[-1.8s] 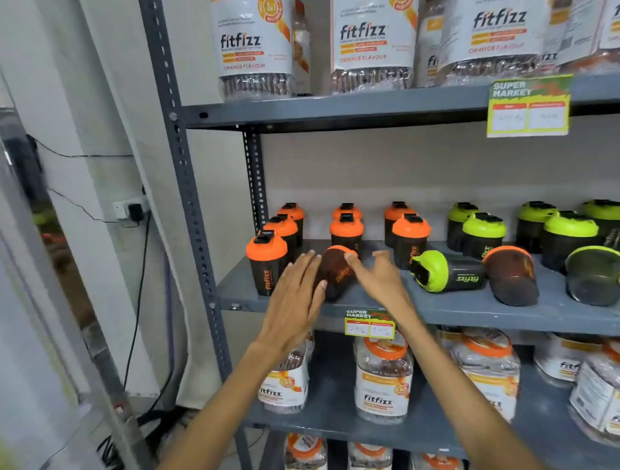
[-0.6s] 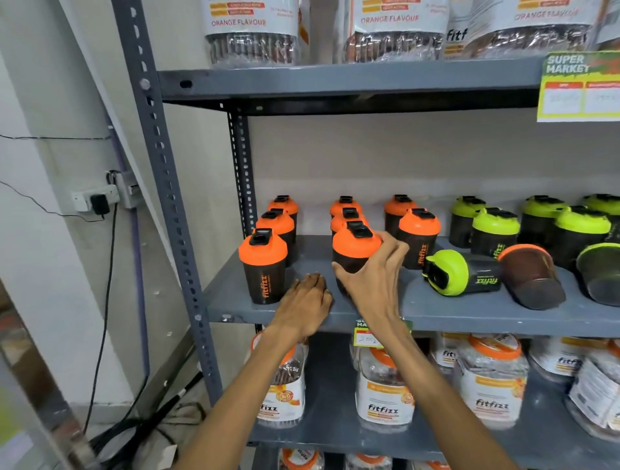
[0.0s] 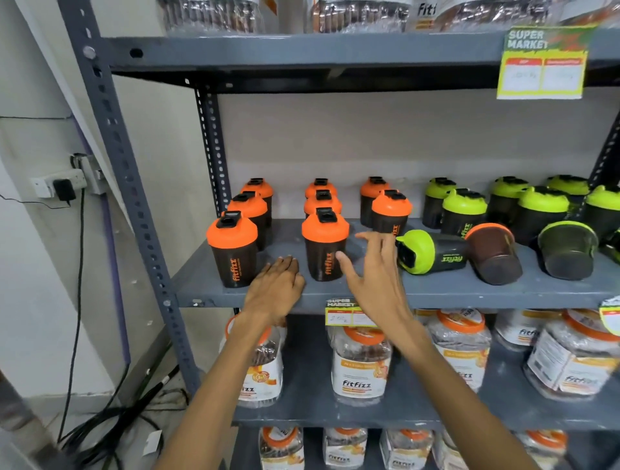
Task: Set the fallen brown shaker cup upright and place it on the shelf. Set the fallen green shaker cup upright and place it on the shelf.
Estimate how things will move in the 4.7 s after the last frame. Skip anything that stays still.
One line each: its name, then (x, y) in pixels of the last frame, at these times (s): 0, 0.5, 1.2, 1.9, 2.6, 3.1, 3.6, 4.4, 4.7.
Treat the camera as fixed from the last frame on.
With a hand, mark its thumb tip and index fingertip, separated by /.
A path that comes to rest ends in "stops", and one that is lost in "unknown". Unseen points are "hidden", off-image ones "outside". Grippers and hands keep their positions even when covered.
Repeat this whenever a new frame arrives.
dark shaker cup with green lid: (432, 252) (423, 255) (446, 238) (456, 238) stops
brown shaker cup with orange lid: (493, 253) (493, 253) (493, 253) (500, 256) (521, 252) (407, 239) (402, 240) stops
left hand: (298, 274)/(295, 258) (300, 275)/(296, 263) (301, 274)/(296, 260) (300, 274)/(296, 262) (301, 274)/(297, 261) (302, 274)/(297, 262) (298, 275)/(295, 262) (493, 289)/(484, 275) (566, 268)/(547, 261)
right hand: (340, 254)/(359, 235) (440, 258)/(415, 217) (440, 246)/(456, 208) (505, 218)/(529, 235) (507, 270)/(560, 254) (389, 263)/(433, 242) (374, 258)/(422, 247) (577, 292)/(589, 277) outside

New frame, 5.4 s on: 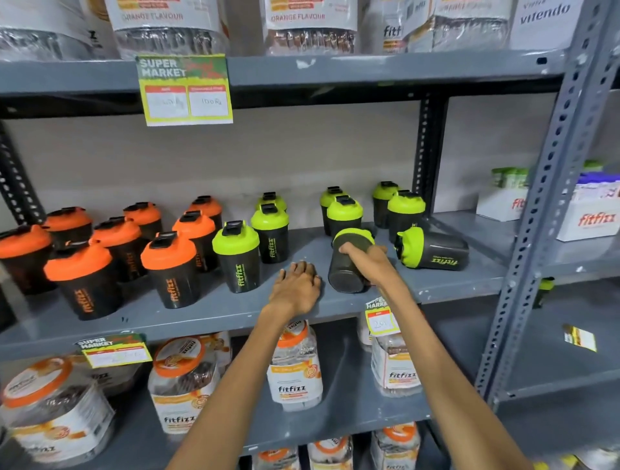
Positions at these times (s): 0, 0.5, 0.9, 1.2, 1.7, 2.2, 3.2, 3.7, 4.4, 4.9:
dark shaker cup with green lid: (351, 260) (358, 241) (357, 243) (355, 244) (355, 244) (355, 244) (356, 239) (362, 240) (364, 244) (364, 246)
dark shaker cup with green lid: (432, 250) (432, 250) (432, 250) (431, 249) (416, 245) (416, 239) (414, 234) (423, 233) (426, 236) (429, 236)
left hand: (316, 276)/(310, 271) (317, 276)/(312, 271) (318, 276)/(311, 265) (322, 277)/(313, 272) (334, 273)/(321, 266) (335, 273)/(324, 272) (390, 250)/(334, 247) (388, 255)/(350, 242) (391, 260)/(350, 245) (390, 261)/(346, 248)
right hand: (338, 245)/(356, 256) (337, 256)/(379, 230) (354, 259)/(388, 234) (420, 264)/(421, 234) (436, 264)/(421, 218) (423, 250)/(441, 213) (407, 255)/(449, 230) (418, 257)/(447, 234) (418, 259)/(452, 236) (417, 261)/(453, 238)

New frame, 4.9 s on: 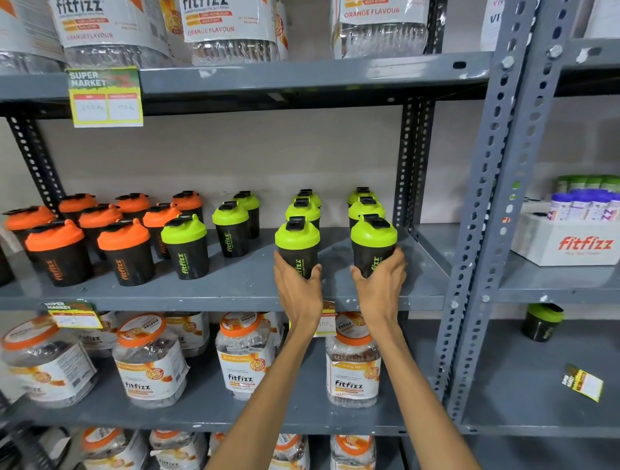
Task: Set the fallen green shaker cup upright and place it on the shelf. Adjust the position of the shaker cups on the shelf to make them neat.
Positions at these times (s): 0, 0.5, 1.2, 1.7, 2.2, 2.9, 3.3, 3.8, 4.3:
brown shaker cup with orange lid: (61, 253) (61, 253) (61, 253) (61, 253) (61, 253) (61, 253) (61, 253) (61, 252) (76, 251)
dark shaker cup with green lid: (187, 247) (187, 247) (184, 243) (194, 241) (214, 248) (210, 248) stops
dark shaker cup with orange lid: (4, 266) (4, 266) (4, 266) (4, 266) (4, 266) (4, 266) (4, 266) (16, 256) (37, 254)
left hand: (318, 265)/(278, 248) (244, 289)/(232, 275) (132, 265)/(90, 254) (141, 266)/(118, 253) (149, 267)/(128, 254) (151, 270)/(122, 255) (67, 289)/(52, 275) outside outside
right hand: (351, 269)/(393, 249) (315, 293)/(328, 277) (158, 264)/(206, 242) (170, 261)/(205, 248) (190, 268)/(225, 254) (187, 270)/(231, 249) (134, 297)/(148, 281) (22, 276)/(67, 252) (39, 276)/(75, 258)

